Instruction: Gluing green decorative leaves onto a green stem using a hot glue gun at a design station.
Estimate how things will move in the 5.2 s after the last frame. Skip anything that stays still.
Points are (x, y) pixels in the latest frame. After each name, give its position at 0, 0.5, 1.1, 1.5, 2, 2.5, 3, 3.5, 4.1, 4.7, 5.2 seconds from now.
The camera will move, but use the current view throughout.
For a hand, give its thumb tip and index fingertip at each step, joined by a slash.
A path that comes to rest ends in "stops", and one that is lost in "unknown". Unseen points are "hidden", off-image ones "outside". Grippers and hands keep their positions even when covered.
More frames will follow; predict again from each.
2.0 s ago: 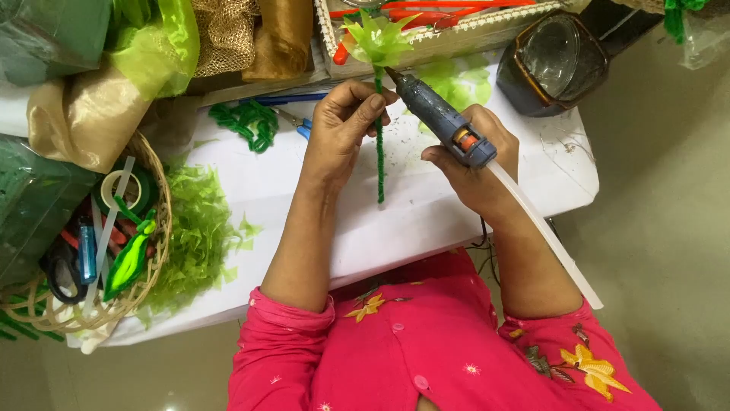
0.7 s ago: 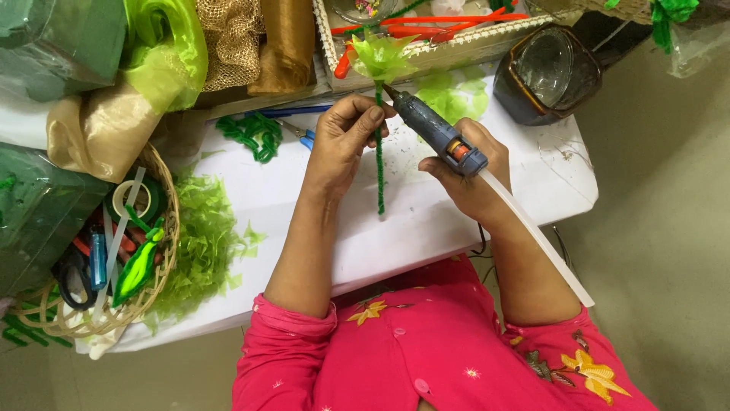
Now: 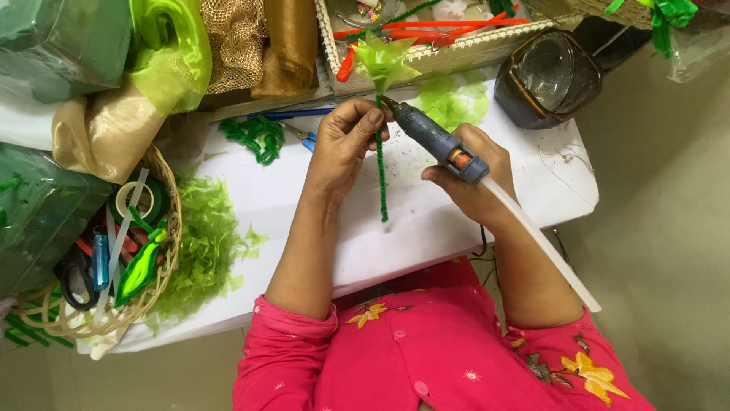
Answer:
blue hot glue gun: (438, 139) (459, 122) (458, 117) (454, 122) (461, 122) (450, 123) (476, 126) (461, 137) (447, 134) (444, 138) (467, 136)
left hand: (379, 111)/(384, 116) (376, 114)/(384, 122) (384, 117)/(389, 124) (390, 120)/(390, 124) (385, 120)/(388, 125) (389, 122)/(389, 126) (389, 121)/(391, 125) (388, 121)/(387, 121) (388, 118)/(387, 118) (386, 117)/(386, 118) (382, 114)/(386, 119)
right hand: (420, 168)/(455, 163) (449, 154)/(440, 160) (449, 142)/(441, 152) (437, 149)/(440, 158) (453, 150)/(440, 152) (438, 152)/(436, 153) (461, 158)/(449, 153) (437, 166)/(449, 155) (430, 161)/(458, 161) (426, 164)/(456, 163) (439, 168)/(447, 174)

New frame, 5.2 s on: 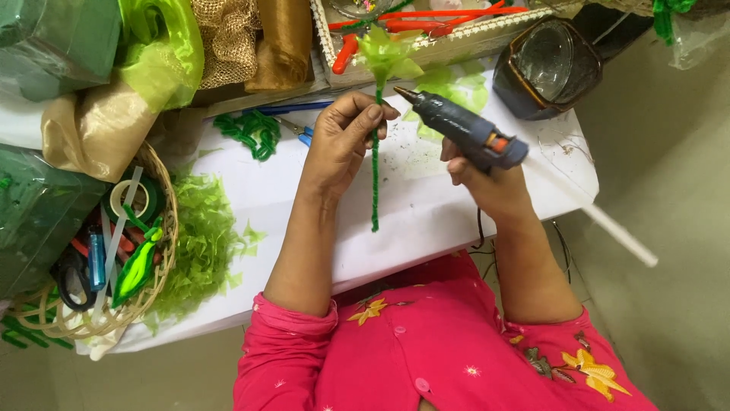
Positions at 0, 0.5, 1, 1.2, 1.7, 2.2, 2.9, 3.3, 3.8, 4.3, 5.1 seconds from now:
blue hot glue gun: (465, 128) (467, 118) (463, 116) (459, 117) (459, 123) (468, 117) (466, 125) (455, 128) (449, 128) stops
right hand: (438, 161)/(446, 167) (460, 148)/(444, 150) (455, 144)/(444, 148) (454, 145)/(442, 152) (452, 153)/(443, 148) (459, 151)/(446, 147) (442, 151)/(446, 158) (427, 157)/(448, 155) (425, 161)/(451, 158) (429, 156)/(454, 153) (430, 154)/(457, 152)

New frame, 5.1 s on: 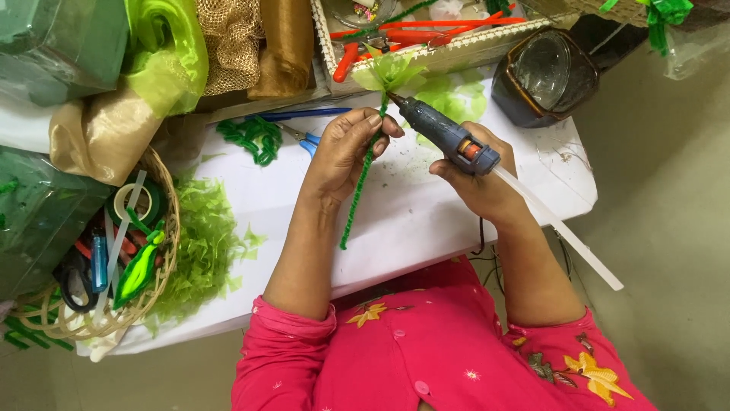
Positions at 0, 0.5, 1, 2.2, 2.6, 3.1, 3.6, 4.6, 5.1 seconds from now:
blue hot glue gun: (446, 134) (445, 136) (441, 135) (463, 130) (454, 126) (461, 124) (466, 124) (507, 123) (569, 83)
right hand: (428, 160)/(454, 158) (425, 162)/(442, 155) (428, 159)/(448, 153) (442, 161)/(449, 173) (441, 154)/(438, 158) (457, 154)/(444, 154) (459, 154)/(448, 153) (480, 144)/(490, 151) (551, 111)/(576, 94)

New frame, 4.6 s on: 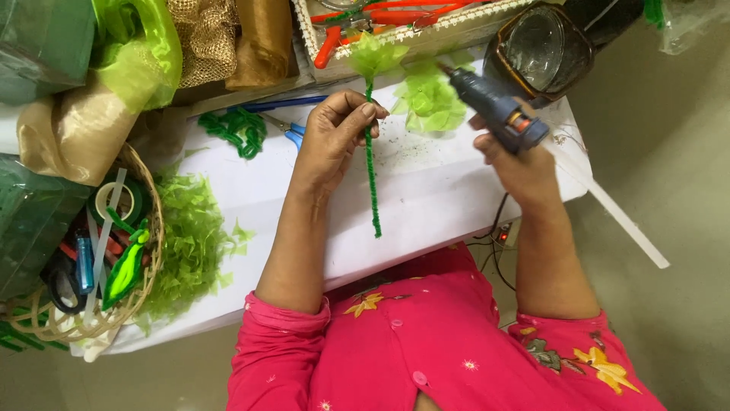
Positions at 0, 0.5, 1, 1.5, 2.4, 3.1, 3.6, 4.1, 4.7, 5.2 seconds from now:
blue hot glue gun: (495, 107) (561, 63) (538, 70) (544, 74) (550, 85) stops
green fabric flower on pipe-cleaner stem: (368, 106) (364, 103) (347, 94) (348, 110) (327, 95) (320, 77) (304, 89) (318, 85) (313, 88) (307, 84)
left hand: (371, 106)/(374, 109) (364, 107)/(375, 112) (349, 103)/(361, 103) (348, 119)/(366, 112) (325, 103)/(327, 93) (323, 106)/(326, 77) (321, 100)/(327, 82) (319, 91)/(324, 87) (311, 83)/(313, 77) (310, 94)/(308, 90)
right hand: (468, 130)/(480, 136) (543, 93)/(569, 74) (536, 94)/(550, 67) (541, 101)/(558, 72) (367, 190)/(370, 166) (333, 106)/(353, 119) (329, 98)/(324, 86) (330, 128)/(339, 133) (338, 124)/(338, 129) (354, 108)/(350, 110)

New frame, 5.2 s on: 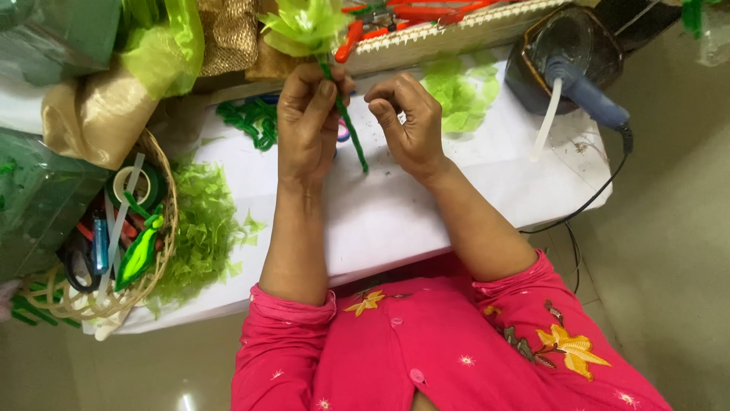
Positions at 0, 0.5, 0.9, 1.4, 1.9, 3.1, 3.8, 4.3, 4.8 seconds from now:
blue hot glue gun: (578, 90) (578, 90) (578, 90) (578, 90) (578, 90) (578, 90) (578, 90) (578, 82) (619, 60)
green fabric flower on pipe-cleaner stem: (328, 75) (326, 90) (334, 112) (303, 91) (321, 87) (333, 88) (341, 99) (347, 96) (354, 98)
left hand: (330, 86)/(329, 81) (341, 110)/(336, 90) (344, 113)/(344, 88) (308, 93)/(324, 94) (318, 84)/(323, 80) (331, 79)/(329, 72) (337, 85)/(339, 77) (342, 88)/(344, 81) (351, 88)/(353, 82)
right hand: (374, 102)/(370, 104) (375, 95)/(368, 94) (386, 85)/(379, 78) (388, 82)/(381, 81) (368, 99)/(371, 103) (395, 244)/(392, 229) (562, 133)/(604, 74) (566, 107)/(594, 74) (596, 88)/(636, 69)

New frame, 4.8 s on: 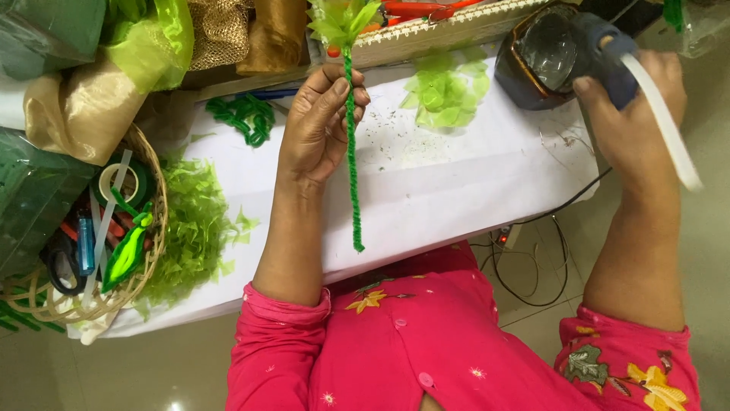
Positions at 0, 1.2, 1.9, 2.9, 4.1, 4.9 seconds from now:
blue hot glue gun: (605, 57) (451, 101) (448, 101) (488, 103) (452, 99) (452, 97)
green fabric flower on pipe-cleaner stem: (349, 94) (368, 114) stops
left hand: (346, 84)/(348, 78) (367, 98)/(368, 92) (370, 102)/(372, 98) (369, 102)/(369, 98) (371, 99)/(380, 95) (372, 98)/(381, 94)
right hand: (584, 86)/(620, 66) (436, 142)/(475, 116) (435, 141)/(472, 118) (470, 152)/(495, 108) (441, 139)/(477, 119) (440, 134)/(478, 113)

